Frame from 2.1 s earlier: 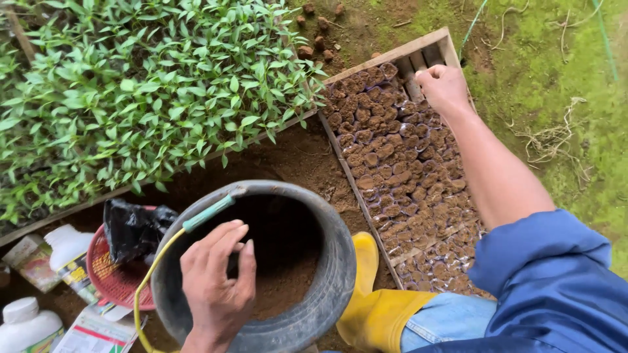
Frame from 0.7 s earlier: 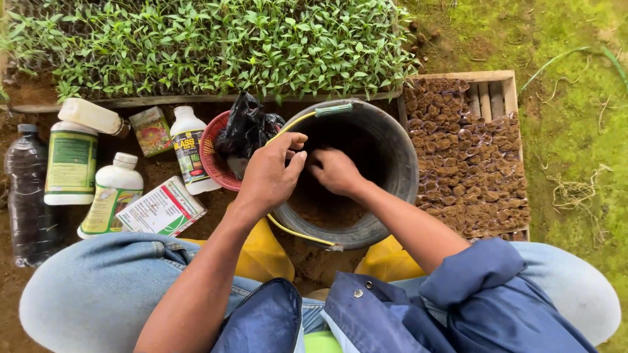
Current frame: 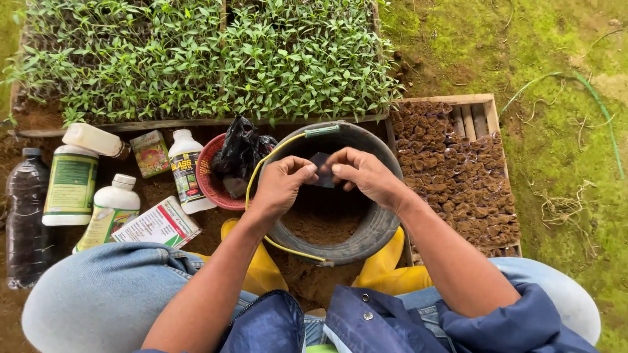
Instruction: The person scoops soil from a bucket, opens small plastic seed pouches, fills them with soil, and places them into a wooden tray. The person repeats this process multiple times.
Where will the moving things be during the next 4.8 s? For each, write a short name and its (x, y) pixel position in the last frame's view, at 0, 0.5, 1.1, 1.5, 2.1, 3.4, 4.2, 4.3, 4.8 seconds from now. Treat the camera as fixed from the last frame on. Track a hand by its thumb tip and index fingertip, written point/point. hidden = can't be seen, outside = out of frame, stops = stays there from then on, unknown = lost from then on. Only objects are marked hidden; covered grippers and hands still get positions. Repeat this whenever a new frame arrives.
small translucent plastic pouch: (323, 170) (327, 160) (328, 176) (329, 177) (327, 171) (326, 169) (319, 155) stops
left hand: (313, 169)/(314, 169) (317, 156)/(320, 165) (321, 178)/(323, 180) (318, 177)/(321, 178) (320, 170)/(322, 171) (322, 160)/(322, 164) (290, 145)/(303, 162) (296, 146)/(306, 159) (314, 156)/(315, 152)
right hand: (333, 168)/(327, 165) (336, 149)/(333, 153) (326, 162)/(325, 161) (326, 161)/(326, 163) (324, 158)/(325, 160) (324, 149)/(322, 173) (326, 154)/(321, 155) (326, 153)/(321, 155) (319, 157)/(321, 158)

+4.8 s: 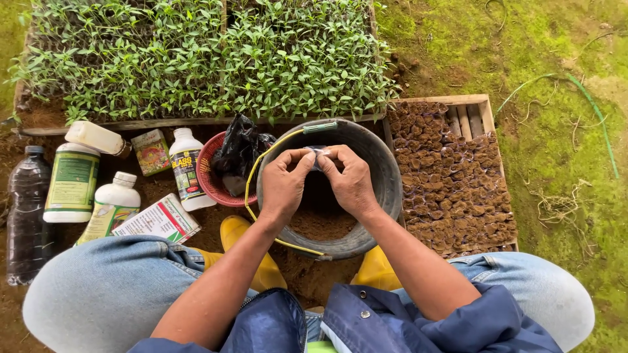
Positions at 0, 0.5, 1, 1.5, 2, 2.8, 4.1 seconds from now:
small translucent plastic pouch: (316, 157) (316, 158) (324, 155) (303, 168) (297, 159) (285, 138) (286, 137)
left hand: (313, 157)/(314, 153) (315, 153)/(317, 154) (301, 140)/(318, 147) (299, 186)/(301, 168) (294, 180)/(294, 160) (284, 162)/(286, 137) (290, 169)/(286, 140)
right hand: (318, 157)/(320, 159) (325, 155)/(321, 158) (352, 134)/(343, 136) (352, 170)/(347, 170) (345, 163)/(344, 163) (340, 174)/(343, 171) (350, 202)/(353, 206)

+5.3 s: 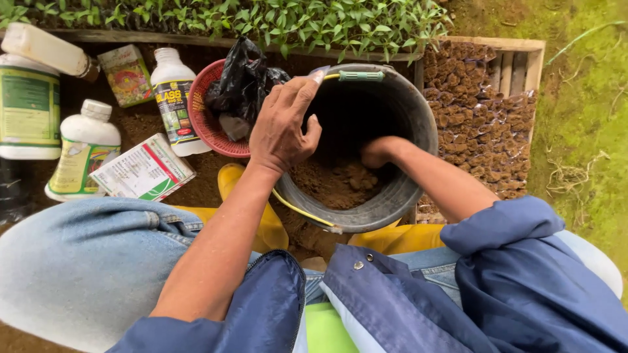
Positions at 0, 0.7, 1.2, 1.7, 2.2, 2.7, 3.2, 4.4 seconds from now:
small translucent plastic pouch: (317, 76) (343, 68) (351, 69) (354, 73) (353, 72) (354, 75) stops
left hand: (314, 118)/(319, 79) (326, 115)/(339, 70) (324, 122)/(347, 68) (331, 125)/(350, 71) stops
right hand: (367, 164)/(372, 165) (385, 142)/(377, 138) (358, 144)/(354, 135) (352, 145)/(348, 135) (362, 138)/(350, 129) (358, 124)/(352, 126) (364, 156)/(369, 157) (323, 138)/(323, 145)

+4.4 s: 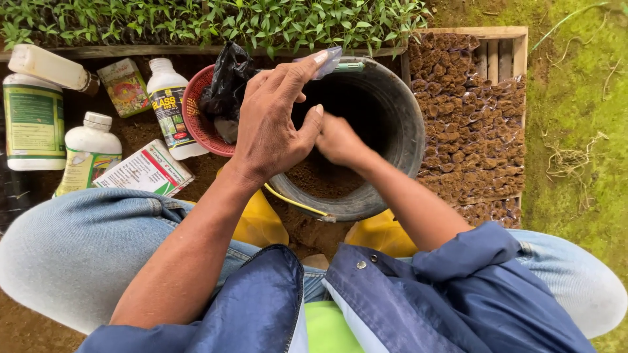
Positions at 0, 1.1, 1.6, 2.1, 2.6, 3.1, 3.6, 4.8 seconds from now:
right hand: (313, 130)/(313, 137) (463, 59)/(466, 58) (426, 68)/(413, 67) (348, 143)/(347, 131) (350, 163)/(354, 161) (344, 124)/(332, 129) (353, 114)/(346, 111) (338, 153)/(337, 146)

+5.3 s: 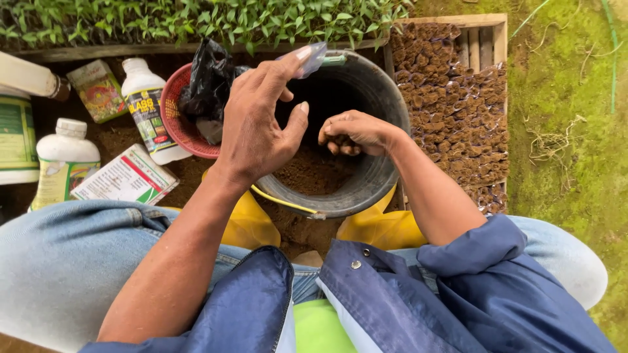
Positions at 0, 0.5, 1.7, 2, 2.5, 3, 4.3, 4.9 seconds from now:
small translucent plastic pouch: (310, 60) (320, 63) (343, 132) (293, 135) (311, 152) (314, 131) (282, 116) (286, 114)
brown soil clod: (342, 142) (437, 70) hidden hidden hidden hidden hidden hidden
left hand: (299, 108)/(306, 52) (307, 121)/(319, 67) (319, 156)/(337, 113) (255, 165)/(286, 106) (259, 187)/(308, 158) (270, 155)/(313, 126) (283, 154)/(292, 108) (287, 149)/(288, 122)
right hand: (330, 129)/(323, 139) (445, 57)/(446, 57) (369, 139)/(350, 114) (318, 139)/(311, 134) (323, 139)/(323, 142) (328, 127)/(323, 123) (266, 186)/(266, 157) (340, 107)/(325, 123)

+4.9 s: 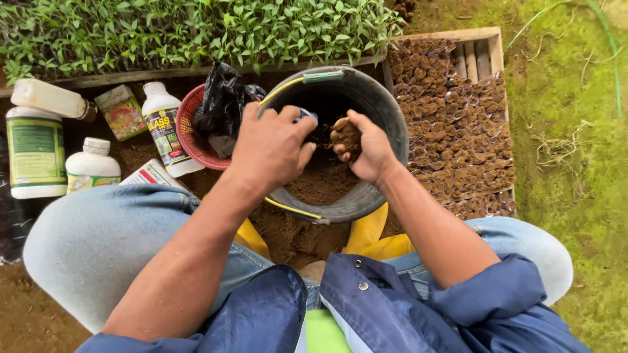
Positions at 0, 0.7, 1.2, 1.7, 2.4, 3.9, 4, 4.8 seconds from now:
small translucent plastic pouch: (306, 117) (331, 143) (333, 142) (310, 133) (319, 143) (328, 126) (326, 124) (313, 129)
handful of brown soil: (348, 138) (356, 125) (349, 112) hidden hidden hidden hidden hidden
left hand: (308, 147)/(308, 124) (329, 160)/(324, 150) (327, 155)/(327, 145) (309, 152)/(308, 137) (312, 157)/(309, 148) (303, 111)/(305, 104) (286, 107)/(306, 121) (291, 100)/(321, 122)
right hand: (352, 110)/(340, 125) (383, 86)/(360, 113) (374, 93)/(350, 83) (310, 195)/(315, 179) (341, 133)/(323, 116) (319, 137)/(318, 118) (319, 134)/(315, 112) (307, 145)/(311, 104)

